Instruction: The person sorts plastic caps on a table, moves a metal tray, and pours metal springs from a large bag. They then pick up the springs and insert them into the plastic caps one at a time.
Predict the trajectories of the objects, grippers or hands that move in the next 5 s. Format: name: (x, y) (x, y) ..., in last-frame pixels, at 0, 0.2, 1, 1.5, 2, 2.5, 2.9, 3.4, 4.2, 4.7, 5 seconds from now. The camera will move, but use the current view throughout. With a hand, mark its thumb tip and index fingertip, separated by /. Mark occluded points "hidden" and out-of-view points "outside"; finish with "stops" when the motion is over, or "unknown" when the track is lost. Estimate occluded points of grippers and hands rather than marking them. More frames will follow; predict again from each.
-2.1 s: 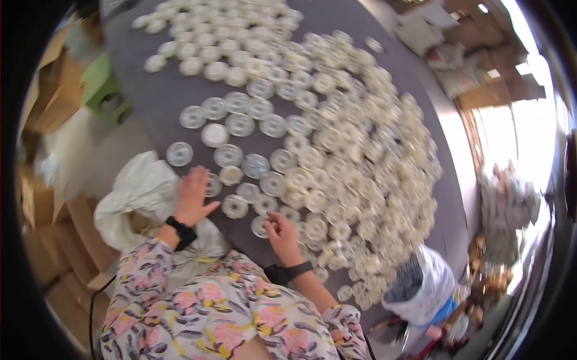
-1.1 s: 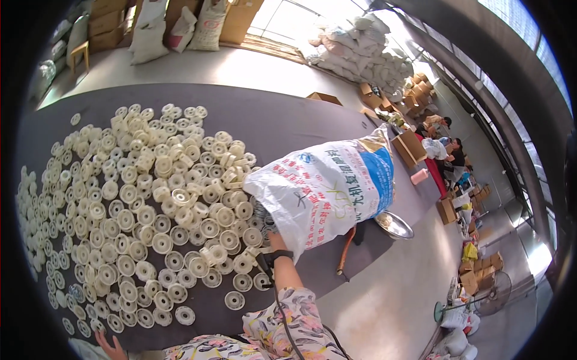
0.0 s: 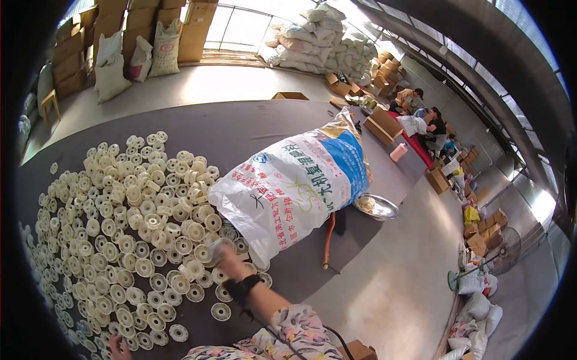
small bunch of metal springs: (219, 249) (164, 306) (121, 352) (113, 346) (107, 344) (109, 337) (116, 335) (109, 334) (112, 334) (119, 336) (119, 338)
left hand: (125, 346)/(119, 338) (142, 342)/(126, 322) (113, 353)/(104, 344) (107, 349)/(104, 343) (105, 348)/(101, 341) (104, 336)/(100, 328) (105, 336)/(103, 330) (97, 328)/(101, 321) (99, 330)/(99, 326) (110, 335)/(107, 325) (112, 339)/(102, 326)
right hand: (214, 254)/(211, 249) (164, 303)/(159, 298) (122, 343)/(123, 350) (114, 348)/(113, 344) (113, 348)/(107, 337) (115, 346)/(107, 332) (124, 342)/(119, 330) (118, 340)/(110, 329) (118, 334)/(113, 324) (120, 334)/(116, 325) (122, 334)/(120, 329)

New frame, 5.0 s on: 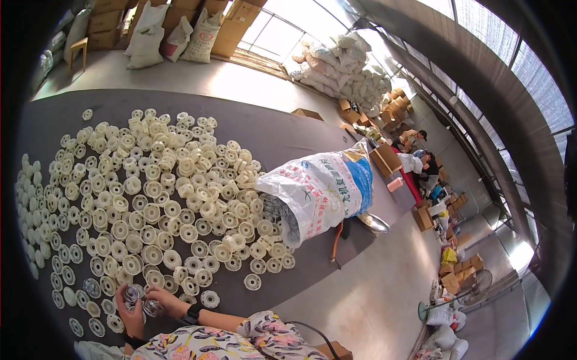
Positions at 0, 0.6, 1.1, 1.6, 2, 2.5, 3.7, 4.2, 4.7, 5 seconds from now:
small bunch of metal springs: (142, 300) (145, 304) (148, 311) (158, 332) (152, 320) (154, 316) (158, 310) (161, 308) stops
left hand: (135, 300)/(125, 286) (143, 308)/(131, 290) (147, 319)/(135, 305) (139, 324)/(151, 335) (147, 323)/(139, 322) (146, 319)/(135, 310) (109, 325)/(103, 324) (118, 325)/(106, 320) (118, 326)/(111, 322) (113, 328)/(117, 331)
right hand: (147, 296)/(143, 291) (149, 291)/(143, 294) (148, 301)/(144, 298) (152, 324)/(151, 319) (155, 319)/(148, 315) (147, 306)/(146, 302) (150, 296)/(146, 298) (153, 293)/(148, 298) stops

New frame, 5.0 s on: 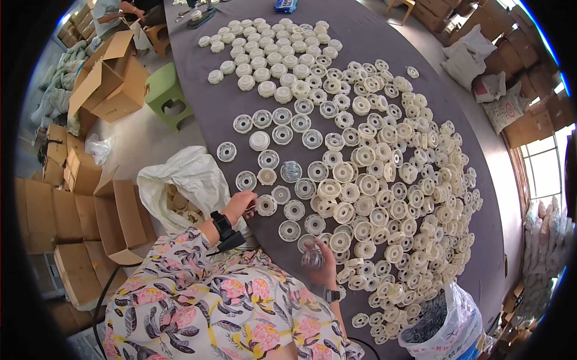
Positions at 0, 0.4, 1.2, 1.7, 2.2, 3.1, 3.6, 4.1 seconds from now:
white plastic cap: (266, 205) (268, 206) (253, 201) stops
left hand: (259, 201)/(256, 203) (272, 219)/(269, 196) (260, 208)/(251, 189) (258, 209)/(257, 192) (253, 209)/(251, 192) (307, 202)/(308, 197) (322, 244)/(325, 238) (319, 178)/(320, 162)
right hand: (326, 246)/(316, 240) (320, 247)/(312, 243) (312, 250)/(305, 247) (319, 251)/(312, 248) (322, 249)/(314, 246) (332, 255)/(322, 246) (331, 253)/(322, 238) (335, 251)/(327, 241)

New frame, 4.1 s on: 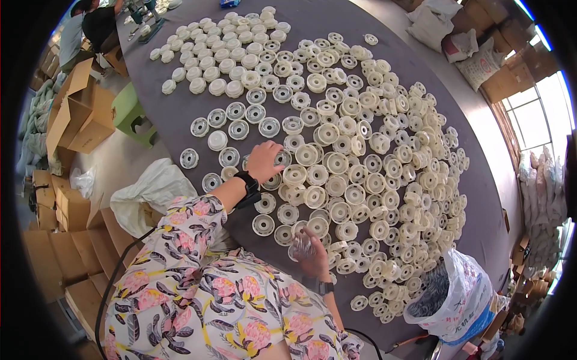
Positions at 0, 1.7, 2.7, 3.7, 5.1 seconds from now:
small bunch of metal springs: (302, 245) (283, 254) (300, 264) hidden hidden
white plastic cap: (265, 203) (265, 203) (268, 202) (258, 233) (256, 202)
left hand: (283, 166)/(282, 149) (278, 262)/(284, 247) (263, 209)/(273, 191) (255, 231)/(264, 220) (209, 222)/(204, 203)
right hand: (314, 238)/(305, 228) (289, 253)/(288, 247) (299, 262)/(303, 255) (257, 246)/(260, 228) (420, 279)/(436, 277)

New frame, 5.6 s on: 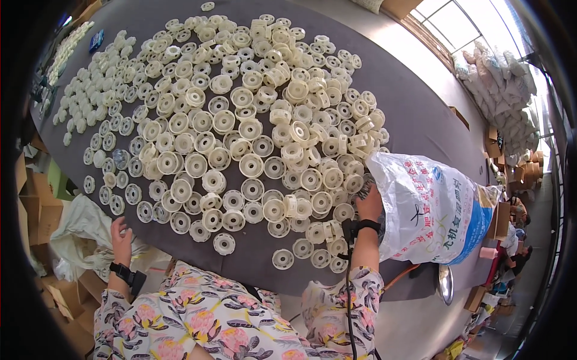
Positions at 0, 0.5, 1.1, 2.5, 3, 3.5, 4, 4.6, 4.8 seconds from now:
large tangled bunch of metal springs: (363, 190) (348, 211) (208, 241) (167, 244) (166, 245) (174, 244) (164, 251) (200, 241) (207, 242)
left hand: (129, 232)/(122, 218) (146, 213)/(144, 201) (181, 224)/(187, 208) (148, 217)/(158, 221) (153, 215)/(157, 229) (153, 228)/(156, 227) (151, 222)/(153, 224) (159, 216)/(163, 211) (177, 217)/(174, 198)
right hand: (357, 198)/(370, 184) (346, 217)/(355, 213) (224, 257)/(219, 238) (167, 264)/(173, 240) (166, 268)/(171, 244) (184, 257)/(180, 239) (170, 268)/(175, 246) (211, 250)/(207, 233) (221, 252)/(217, 236)

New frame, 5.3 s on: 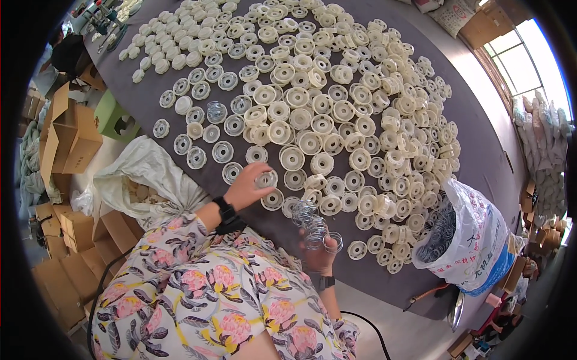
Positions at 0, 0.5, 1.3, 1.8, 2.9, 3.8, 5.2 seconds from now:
large tangled bunch of metal springs: (311, 225) (302, 224) (292, 234) (299, 227) (308, 236) (317, 241) (315, 255)
white plastic cap: (272, 199) (272, 199) (272, 199) (272, 199) (272, 199) (272, 199) (285, 222)
left hand: (272, 189)/(270, 171) (253, 212)/(253, 194) (267, 213)/(274, 213) (276, 206)/(286, 207) (311, 228)/(312, 214) (289, 207)/(290, 216) (287, 239)/(289, 217)
right hand: (328, 238)/(319, 221) (319, 236)/(308, 220) (317, 238)/(299, 226) (322, 233)/(306, 219) (313, 232)/(310, 220) (321, 235)/(319, 226) (327, 244)/(319, 243)

